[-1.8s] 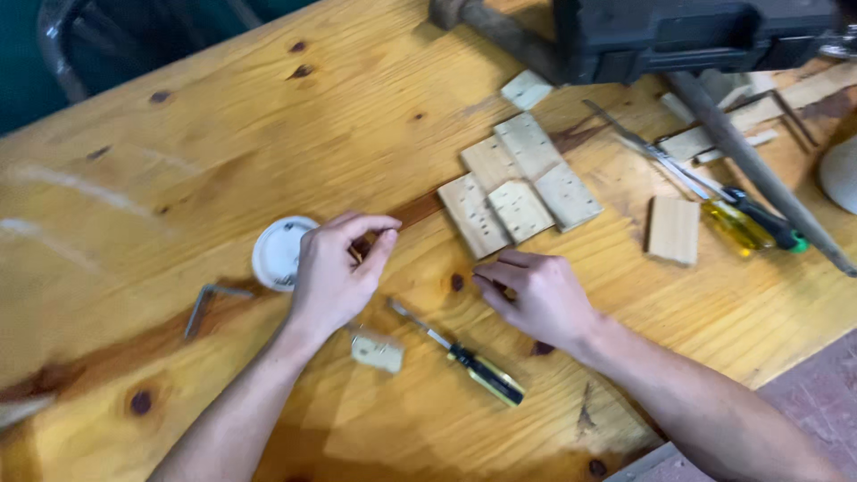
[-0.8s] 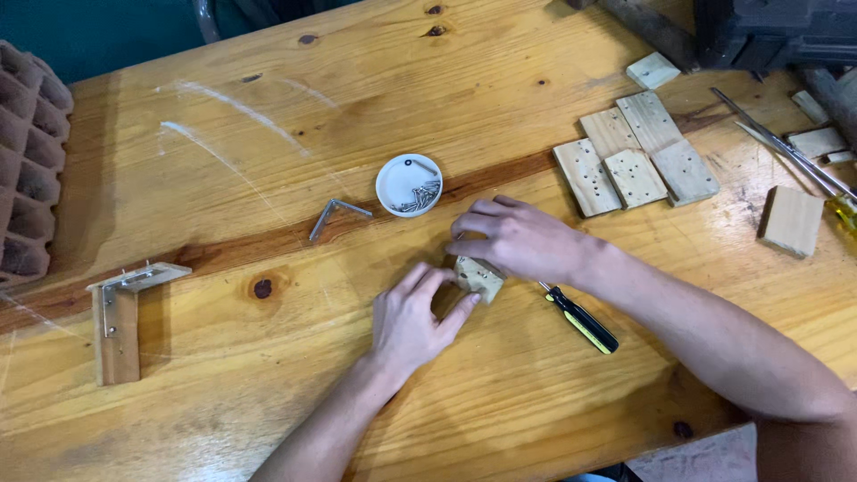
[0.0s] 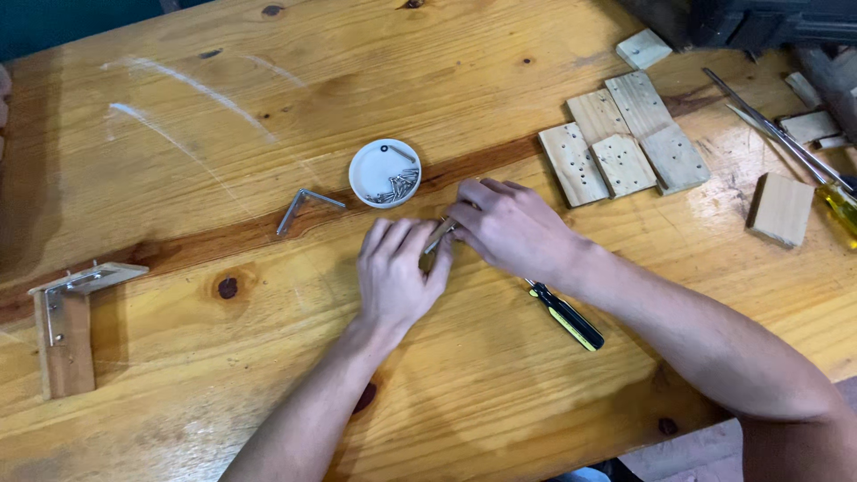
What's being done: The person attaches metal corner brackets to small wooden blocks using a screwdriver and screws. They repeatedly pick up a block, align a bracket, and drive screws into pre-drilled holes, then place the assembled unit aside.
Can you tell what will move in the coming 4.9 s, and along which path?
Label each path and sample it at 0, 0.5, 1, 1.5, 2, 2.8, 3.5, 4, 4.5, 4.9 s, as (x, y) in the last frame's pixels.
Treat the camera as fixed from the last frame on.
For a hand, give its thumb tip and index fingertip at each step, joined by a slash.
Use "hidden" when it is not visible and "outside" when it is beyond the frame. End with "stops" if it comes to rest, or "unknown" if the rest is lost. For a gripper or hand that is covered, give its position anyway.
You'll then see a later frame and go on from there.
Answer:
small wooden block with drilled holes: (438, 237) (428, 241) (418, 228) (403, 228) (405, 240) (412, 239) (412, 241) stops
metal corner bracket: hidden (456, 208) (438, 200) (430, 201) (433, 207) stops
black and yellow screwdriver: (549, 300) (535, 288) (534, 287) (513, 262) (513, 270) (519, 270) stops
left hand: (453, 239)/(445, 235) (442, 240)/(438, 229) (424, 228)/(419, 219) (413, 232)/(414, 216) (418, 235)/(417, 221) (423, 239)/(421, 227) (423, 242)/(424, 229) (422, 242)/(423, 229) (421, 241)/(419, 226) (420, 241)/(414, 231)
right hand: (458, 234)/(467, 226) (529, 301)/(536, 288) (541, 307)/(536, 288) (520, 269)/(506, 276) (517, 277)/(505, 281) (523, 278)/(508, 272) (522, 286)/(510, 274) (520, 285)/(508, 274) (524, 288)/(508, 272) (513, 289)/(510, 261)

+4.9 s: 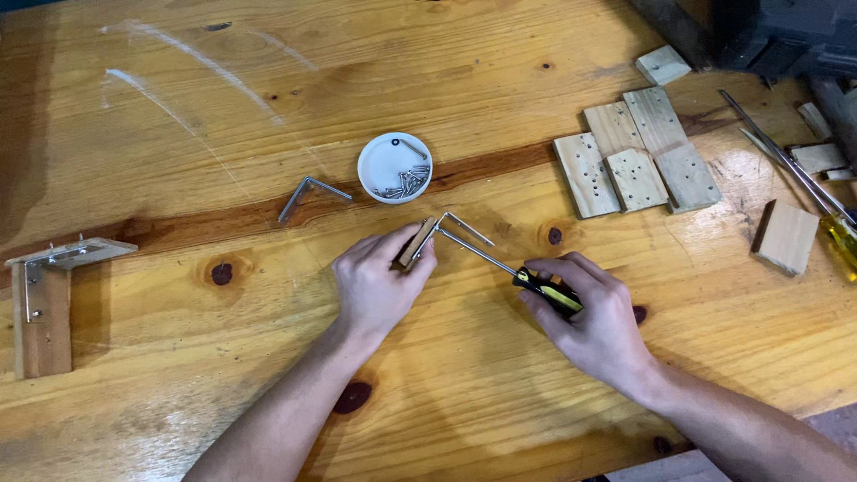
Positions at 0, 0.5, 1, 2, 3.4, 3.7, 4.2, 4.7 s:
right hand: (523, 297)/(521, 268) (524, 301)/(526, 279) (520, 307)/(521, 276) (540, 288)/(529, 308) (533, 291)/(526, 280) (531, 297)/(530, 273) stops

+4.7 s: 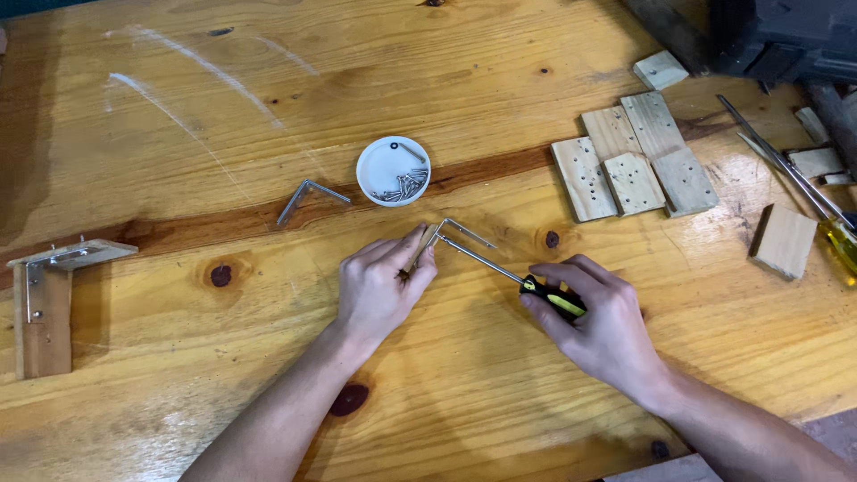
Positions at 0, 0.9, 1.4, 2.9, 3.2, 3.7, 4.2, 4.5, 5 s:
black and yellow screwdriver: (534, 287) (534, 291) (534, 288) (535, 294) (536, 291) (531, 302) (530, 311) (524, 303) (533, 319)
right hand: (527, 301)/(526, 274) (525, 311)/(531, 284) (528, 299)/(530, 275) (530, 312)/(527, 280) (530, 315)/(533, 291) (522, 319)/(524, 292) (519, 326)/(529, 310) (505, 302)/(516, 279) (437, 244)/(443, 245)

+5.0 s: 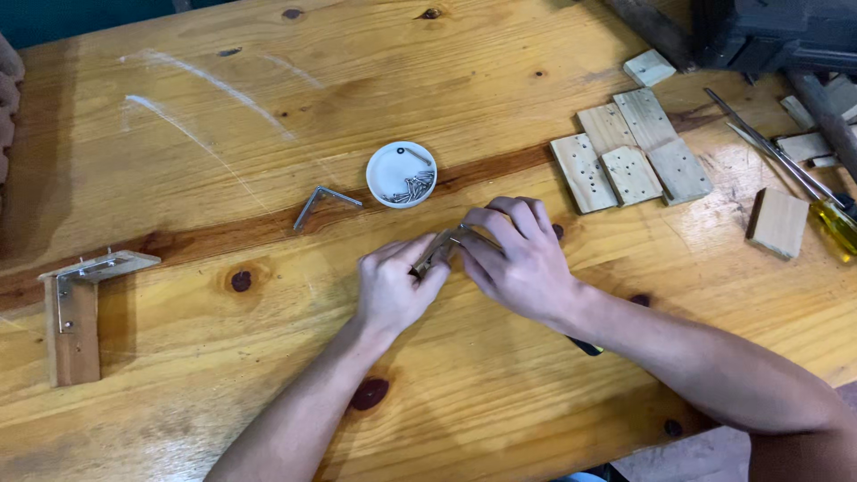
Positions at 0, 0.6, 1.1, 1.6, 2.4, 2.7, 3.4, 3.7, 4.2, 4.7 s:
small wooden block with drilled holes: (431, 253) (442, 245) (435, 242) (440, 254) (453, 245) (454, 241) (449, 232) (445, 227) (451, 221) (449, 220)
metal corner bracket: (459, 229) (465, 231) (461, 227) (462, 236) hidden hidden (475, 206) (471, 200) (477, 197) (476, 195)
black and yellow screwdriver: (584, 344) (584, 344) (584, 344) (584, 344) (584, 344) (584, 344) (542, 300) (532, 293) stops
left hand: (442, 256)/(445, 240) (448, 255)/(448, 242) (442, 250)/(443, 237) (451, 258)/(451, 242) (449, 257)/(448, 242) (451, 257)/(446, 252) (441, 240)/(442, 238) (440, 242)/(436, 234) (445, 238)/(441, 230) (448, 239)/(442, 228)
right hand: (453, 238)/(458, 238) (427, 184)/(421, 173) (411, 182)/(401, 175) (467, 255)/(448, 228) (483, 237)/(477, 236) (480, 240)/(478, 226) (537, 317)/(537, 300) (537, 297)/(526, 306) (537, 293)/(523, 300) (526, 316)/(525, 298)

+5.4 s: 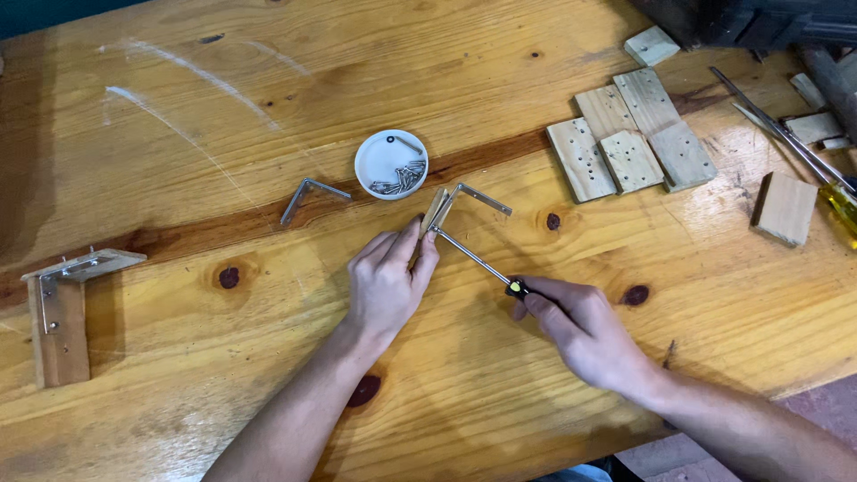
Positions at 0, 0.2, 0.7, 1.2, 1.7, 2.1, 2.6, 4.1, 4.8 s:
right hand: (533, 299)/(513, 311) (518, 306)/(509, 280) (521, 302)/(507, 277) (522, 295)/(521, 270) (520, 297)/(520, 270) (524, 300)/(520, 273) (523, 298)/(520, 277) (522, 306)/(522, 281) (524, 296)/(526, 324)

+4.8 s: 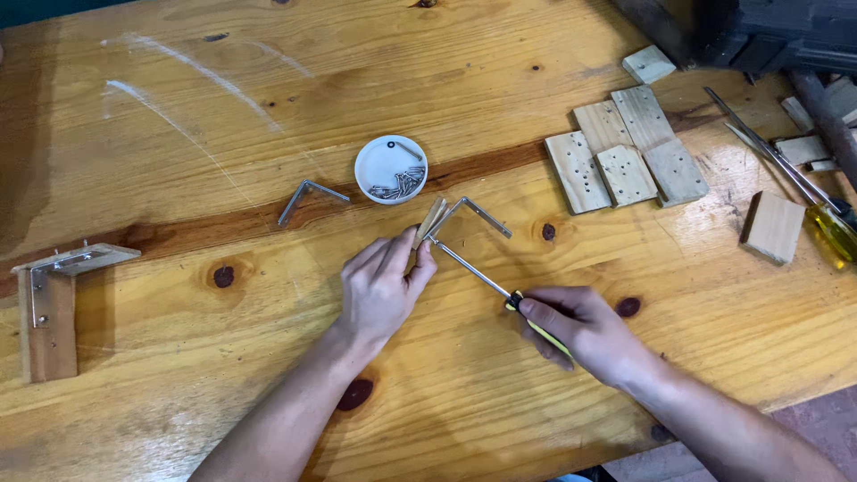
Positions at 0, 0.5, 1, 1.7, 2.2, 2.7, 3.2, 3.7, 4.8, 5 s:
small wooden block with drilled holes: (431, 221) (432, 222) (431, 221) (424, 220) (415, 221) (445, 244) (437, 248) (434, 249) (428, 249) (438, 250)
metal corner bracket: (465, 199) (467, 200) (467, 199) (459, 198) (447, 195) (479, 232) (464, 245) (449, 257) (457, 256) (460, 278)
black and yellow screwdriver: (520, 303) (525, 304) (524, 306) (523, 297) (534, 296) (535, 304) (537, 313) (539, 325) stops
left hand: (429, 241)/(424, 232) (429, 242)/(426, 231) (429, 237)/(426, 229) (421, 238)/(417, 229) (409, 236)/(410, 228) (435, 257)/(438, 253) (433, 266)/(436, 261) (427, 260)/(429, 258) (424, 258)/(417, 264) (430, 270)/(424, 257)
right hand: (521, 303)/(522, 330) (536, 302)/(520, 328) (538, 302)/(519, 326) (515, 313)/(518, 290) (525, 308)/(526, 283) (460, 280)/(466, 273) (437, 255)/(439, 259) (455, 245)/(453, 240) (427, 215)/(427, 206) (482, 265)/(479, 244)

